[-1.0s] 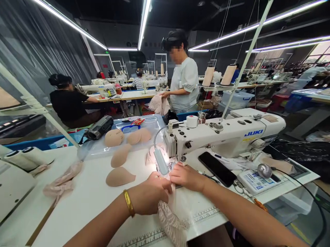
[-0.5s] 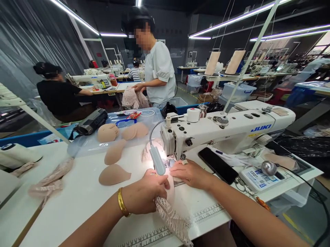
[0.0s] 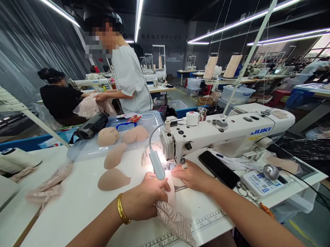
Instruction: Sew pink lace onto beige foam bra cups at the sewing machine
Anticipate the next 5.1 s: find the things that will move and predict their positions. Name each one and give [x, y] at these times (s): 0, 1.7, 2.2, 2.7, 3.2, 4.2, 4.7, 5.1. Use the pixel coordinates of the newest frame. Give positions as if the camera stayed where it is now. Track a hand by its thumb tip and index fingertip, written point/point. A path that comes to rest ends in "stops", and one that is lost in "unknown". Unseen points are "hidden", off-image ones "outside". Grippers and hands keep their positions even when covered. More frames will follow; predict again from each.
pink lace-covered bra cup piece: [168, 200] [167, 191] [168, 184] [172, 178] [173, 175] [170, 179] [172, 179] [171, 176]
left hand: [161, 209]/[160, 212] [162, 188]/[164, 192] [158, 179]/[165, 184] unknown
right hand: [180, 173]/[173, 177] [179, 189]/[174, 196] [183, 182]/[180, 190] [183, 174]/[178, 177] [184, 170]/[178, 170] [182, 172]/[175, 174] [182, 173]/[174, 174] [182, 171]/[173, 166]

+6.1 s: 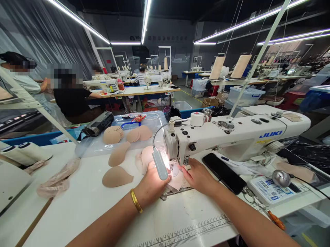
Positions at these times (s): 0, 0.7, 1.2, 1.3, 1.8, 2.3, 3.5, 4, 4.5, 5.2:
pink lace-covered bra cup piece: [174, 178] [174, 174] [174, 177] [173, 178] [153, 160] [140, 172] outside outside stops
pink lace piece with sheer lining: [61, 176] [61, 176] [61, 176] [61, 176] [61, 176] [61, 176] [61, 176] [62, 175] [98, 183] [148, 193]
pink lace piece with sheer lining: [53, 187] [53, 187] [53, 187] [53, 187] [53, 187] [53, 187] [53, 187] [52, 185] [73, 207] outside
left hand: [165, 177]/[171, 179] [169, 189]/[173, 195] [168, 179]/[167, 184] [167, 176]/[169, 180] [142, 164]/[148, 168] [168, 176]/[170, 178] outside [47, 169]/[44, 185] unknown
right hand: [185, 168]/[179, 168] [186, 182]/[183, 188] [185, 179]/[182, 185] [183, 177]/[179, 182] [183, 176]/[179, 180] [182, 175]/[178, 177] outside unknown

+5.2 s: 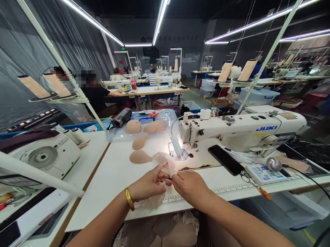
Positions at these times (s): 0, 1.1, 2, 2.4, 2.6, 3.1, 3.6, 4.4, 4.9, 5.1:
pink lace piece with sheer lining: [162, 170] [172, 185] [170, 179] [179, 180] [181, 184] [177, 179] [164, 163] [168, 162] [165, 157] [164, 157]
pink lace piece with sheer lining: [152, 198] [134, 175] stops
beige foam bra cup: [140, 157] [140, 157] [144, 155] [164, 184] [172, 187] [177, 183] [168, 166] [175, 163] [174, 161] [174, 160]
left hand: [165, 190]/[166, 162] [163, 174]/[167, 164] [144, 157]/[143, 162] [165, 171]/[164, 178] [172, 173]/[173, 170] [168, 183]/[163, 186] [167, 175]/[170, 174] [176, 163]/[173, 167] [177, 162]/[175, 165] [177, 162]/[177, 165]
right hand: [177, 178]/[178, 183] [180, 173]/[178, 176] [179, 167]/[178, 166] [182, 162]/[179, 163] [178, 171]/[177, 166] [186, 169]/[185, 164] [176, 170]/[178, 175] [187, 164]/[182, 167] stops

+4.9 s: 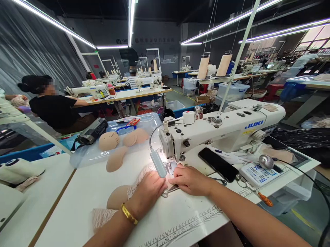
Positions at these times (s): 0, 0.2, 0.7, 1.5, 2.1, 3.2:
pink lace piece with sheer lining: [152, 173] [150, 173] [150, 173] [148, 168] [146, 165] [170, 221]
beige foam bra cup: [162, 180] [161, 180] [163, 181] [163, 176] [159, 171] [169, 237]
left hand: [165, 182]/[163, 187] [165, 182]/[165, 186] [166, 180]/[169, 180] [165, 173]/[170, 172] [162, 170]/[165, 169] [163, 226]/[167, 210]
right hand: [178, 180]/[171, 184] [178, 183]/[169, 187] [178, 178]/[172, 180] [180, 174]/[176, 178] [179, 174]/[175, 177] [180, 201]/[173, 182]

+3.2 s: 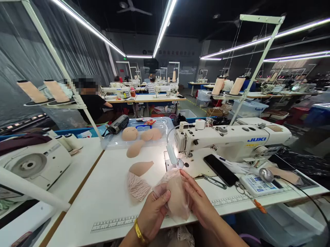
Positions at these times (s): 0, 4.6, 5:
pink lace piece with sheer lining: [176, 193] [181, 177] [177, 170]
beige foam bra cup: [176, 196] [181, 177] [177, 170]
left hand: [172, 190]/[175, 186] [171, 172]/[173, 172] [171, 171]/[173, 169]
right hand: [185, 182]/[180, 171] [191, 164]/[185, 163] [182, 175]/[178, 169]

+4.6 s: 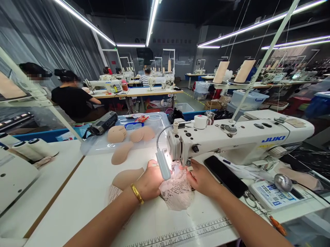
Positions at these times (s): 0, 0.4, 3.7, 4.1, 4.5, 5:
pink lace piece with sheer lining: [177, 189] [172, 182] [175, 179] [168, 171] [170, 171] [165, 166]
beige foam bra cup: [177, 189] [172, 182] [173, 179] [168, 173] [171, 173] [166, 168]
left hand: [165, 184]/[167, 183] [164, 182]/[167, 179] [164, 181]/[169, 182] [171, 192]/[171, 193] [170, 182]/[170, 189] [169, 177]/[172, 177]
right hand: [189, 172]/[182, 171] [178, 189]/[173, 180] [186, 171]/[184, 175] [184, 185]/[180, 190] [186, 180]/[182, 185] [185, 175]/[180, 178]

